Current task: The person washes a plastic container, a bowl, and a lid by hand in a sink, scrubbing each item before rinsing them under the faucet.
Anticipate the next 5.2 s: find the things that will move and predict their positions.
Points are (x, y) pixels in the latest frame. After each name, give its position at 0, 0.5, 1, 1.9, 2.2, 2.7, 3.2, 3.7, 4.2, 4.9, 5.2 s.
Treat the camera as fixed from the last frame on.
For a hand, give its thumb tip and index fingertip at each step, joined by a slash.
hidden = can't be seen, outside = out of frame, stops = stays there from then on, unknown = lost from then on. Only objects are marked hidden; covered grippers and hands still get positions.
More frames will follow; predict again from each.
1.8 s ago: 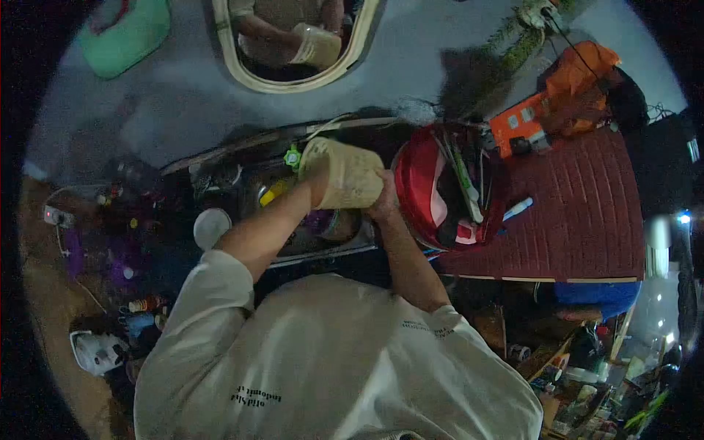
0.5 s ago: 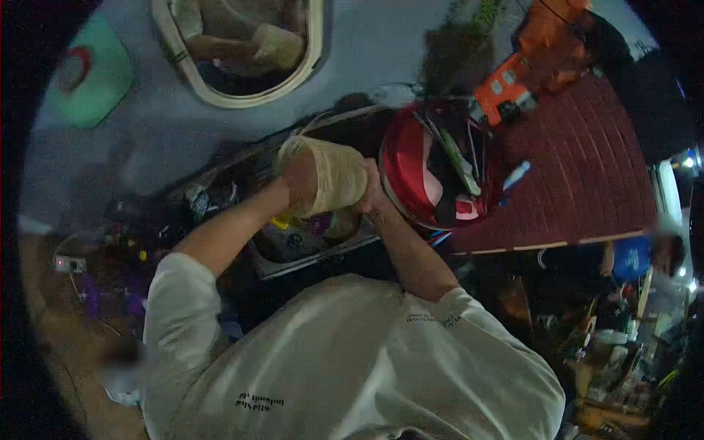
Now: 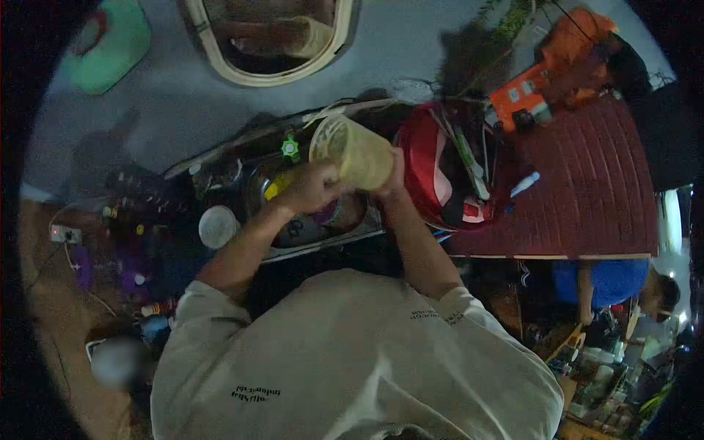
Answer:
pale yellow plastic container: (352, 154) (326, 161) (336, 162) (347, 172) (345, 162) (339, 152) (293, 171) (275, 180) (287, 179) (283, 220) (283, 220)
purple plastic lid: (326, 212) (326, 212) (326, 212) (326, 212) (326, 212) (326, 212) (326, 212) (326, 212) (326, 212) (326, 212) (318, 194)
soapy yellow sponge: hidden hidden hidden hidden hidden hidden (262, 152) (265, 153) (246, 176) hidden hidden
left hand: (344, 169)/(343, 158) (351, 188)/(353, 173) (355, 203)/(359, 195) (360, 177)/(359, 168) (358, 165)/(355, 158) (329, 146)/(339, 144) (269, 144)/(273, 146) (268, 149)/(266, 150) (247, 167)/(258, 172) (262, 226)/(259, 219) (226, 231)/(222, 223)
right hand: (390, 146)/(361, 143) (374, 146)/(343, 149) (388, 151)/(357, 144) (393, 155)/(363, 147) (392, 155)/(364, 146) (374, 149)/(353, 146) (327, 126)/(297, 144) (282, 131)/(289, 156) (313, 154)/(299, 158) (305, 216)/(315, 190) (316, 215)/(316, 184)

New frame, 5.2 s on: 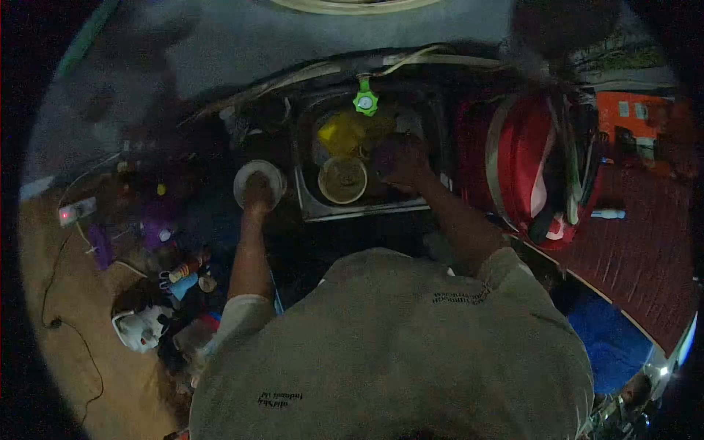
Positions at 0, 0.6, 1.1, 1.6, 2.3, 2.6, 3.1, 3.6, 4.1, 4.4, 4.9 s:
purple plastic lid: (391, 161) (387, 147) (346, 160) (343, 168) (363, 168) (372, 179) (403, 197) (403, 189) (387, 188) (390, 189) (432, 184)
soapy yellow sponge: hidden (384, 160) (335, 141) (336, 141) (362, 141) (348, 140) (345, 124) (342, 112) (385, 157) (380, 143) (418, 122)
left hand: (267, 183)/(261, 172) (381, 172)/(375, 156) (338, 155)/(335, 148) (349, 152)/(353, 136) (364, 155)/(373, 143) (355, 150)/(358, 139) (352, 104)/(348, 107) (351, 119)/(348, 120) (389, 178)/(395, 160) (389, 159)/(400, 148) (422, 146)/(436, 137)
right hand: (382, 180)/(387, 141) (407, 151)/(387, 144) (374, 137)/(349, 137) (367, 138)/(342, 149) (369, 169)/(365, 167) (377, 183)/(373, 184) (409, 201)/(403, 199) (411, 198)/(404, 198) (388, 191)/(384, 181) (396, 189)/(394, 178) (429, 180)/(424, 158)

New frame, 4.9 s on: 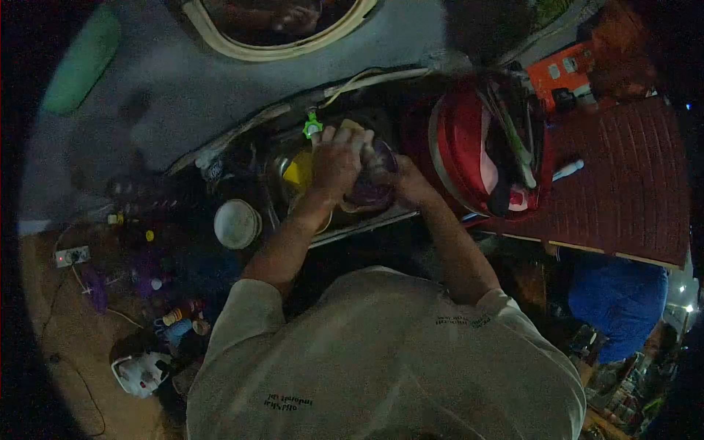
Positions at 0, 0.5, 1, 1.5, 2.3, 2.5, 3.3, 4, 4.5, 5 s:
purple plastic lid: (371, 174) (387, 161) (396, 164) (392, 162) (390, 146) (384, 145) (377, 176) (349, 194) (327, 185) (309, 195)
soapy yellow sponge: (353, 131) (377, 119) (385, 115) (387, 108) hidden hidden (361, 139) (344, 167) (332, 195) (331, 190)
left hand: (361, 150)/(371, 140) (382, 135)/(393, 126) (390, 130)/(401, 123) (393, 131)/(403, 121) (359, 142)/(355, 151) (357, 144)/(355, 150) (370, 141)/(361, 138) (352, 180)/(347, 179) (328, 195)/(321, 194) (249, 219)/(241, 215)
right hand: (376, 179)/(369, 163) (389, 170)/(381, 154) (401, 169)/(392, 147) (405, 160)/(394, 144) (388, 159)/(388, 140) (383, 158)/(382, 140) (400, 156)/(380, 156) (368, 175)/(345, 175) (341, 177)/(327, 175) (322, 185)/(312, 189)

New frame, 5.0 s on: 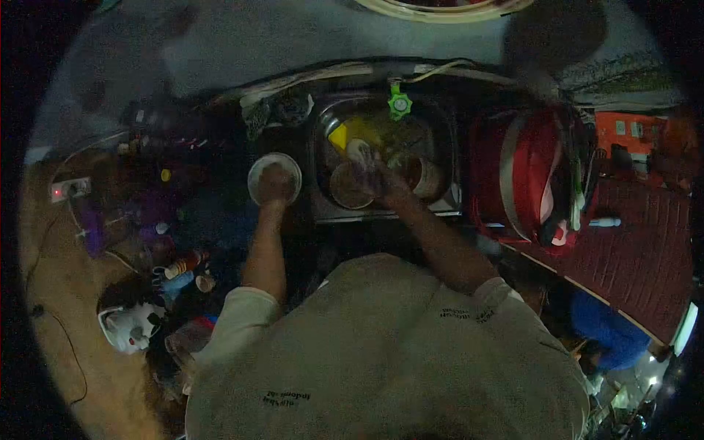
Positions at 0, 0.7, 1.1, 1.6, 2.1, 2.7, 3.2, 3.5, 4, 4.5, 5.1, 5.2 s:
purple plastic lid: (364, 168) (354, 151) (369, 152) (355, 157) (359, 145) stops
clear plastic jar with green band: (418, 177) (418, 177) (418, 177) (418, 177) (427, 178) (418, 178) (425, 175) (407, 176) (435, 174) (416, 165) (413, 149) (409, 148)
soapy yellow sponge: (391, 171) (389, 163) (371, 156) (400, 157) (428, 160) hidden hidden hidden hidden hidden hidden hidden
left hand: (288, 177)/(279, 171) (376, 166)/(371, 161) (370, 157)/(362, 155) (369, 165)/(364, 174) (434, 170)/(422, 157) (419, 97)/(416, 99) (434, 103)/(428, 97) (432, 100)/(426, 97) (415, 113)/(417, 114) (426, 172)/(427, 162) (409, 105)/(392, 91) (400, 108)/(383, 96)
right hand: (381, 162)/(367, 162) (359, 166)/(350, 174) (359, 170)/(351, 176) (386, 167)/(378, 172) (432, 177)/(428, 170) (415, 181)/(433, 169) (418, 178)/(444, 177) (403, 184)/(431, 177) (448, 176)/(442, 178) (454, 169)/(451, 165) (426, 156)/(432, 143) (420, 152)/(427, 139)

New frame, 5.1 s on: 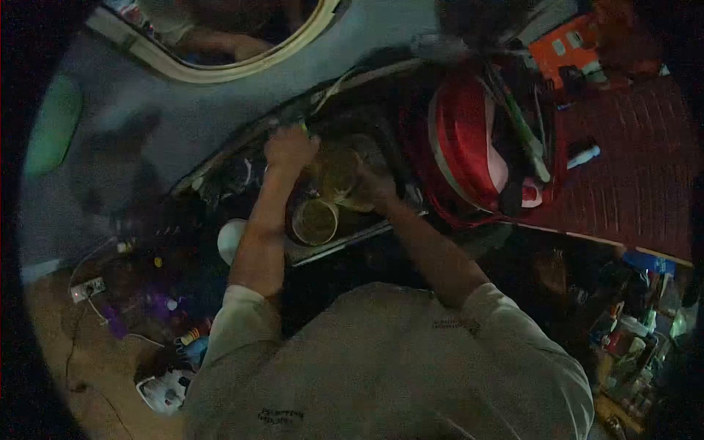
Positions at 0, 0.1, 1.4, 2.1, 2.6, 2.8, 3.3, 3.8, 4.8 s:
clear plastic jar with green band: (342, 173) (339, 174) (346, 178) (365, 188) (356, 193) (361, 177) (368, 172) (373, 174) (388, 164)
left hand: (309, 138)/(293, 133) (310, 143)/(294, 138) (325, 169)/(309, 158) (374, 174)/(374, 171) (366, 194)/(363, 176) (367, 185)/(367, 169) (379, 168)/(380, 170) (383, 173)/(376, 164) (393, 164)/(380, 146)
right hand: (353, 175)/(359, 160) (347, 173)/(353, 157) (369, 167)/(356, 169) (395, 174)/(386, 172) (377, 172)/(380, 160) (383, 169)/(388, 159) (387, 157)/(389, 162) (404, 167)/(384, 169) (415, 169)/(402, 158)

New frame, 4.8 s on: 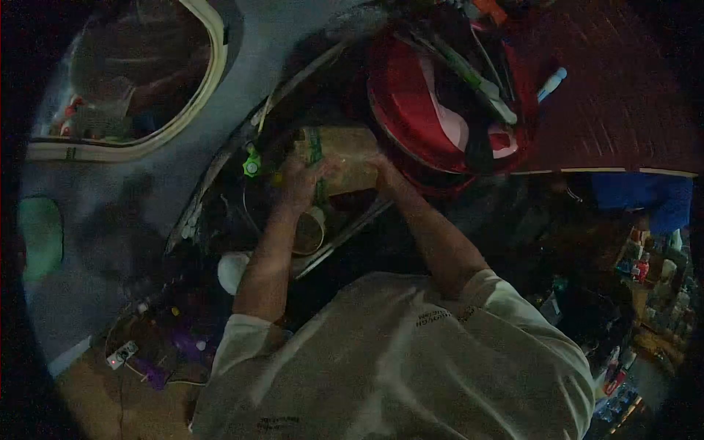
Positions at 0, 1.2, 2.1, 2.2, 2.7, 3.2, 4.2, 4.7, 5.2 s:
clear plastic jar with green band: (338, 159) (340, 173) (348, 166) (342, 161) (340, 170) (340, 169) (339, 182) (336, 165) (339, 155)
left hand: (334, 160)/(321, 146) (329, 169)/(333, 159) (344, 160)/(338, 157) (342, 150)/(340, 148) (337, 154)/(338, 151) (327, 167)/(327, 164) (350, 177)/(343, 161) (334, 143)/(336, 143) (322, 146)/(330, 148)
right hand: (366, 155)/(353, 148) (364, 140)/(341, 149) (374, 144)/(346, 158) (373, 146)/(345, 155) (371, 145)/(345, 155) (372, 149)/(337, 164) (376, 153)/(350, 158) (366, 147)/(350, 152) (374, 141)/(351, 148)

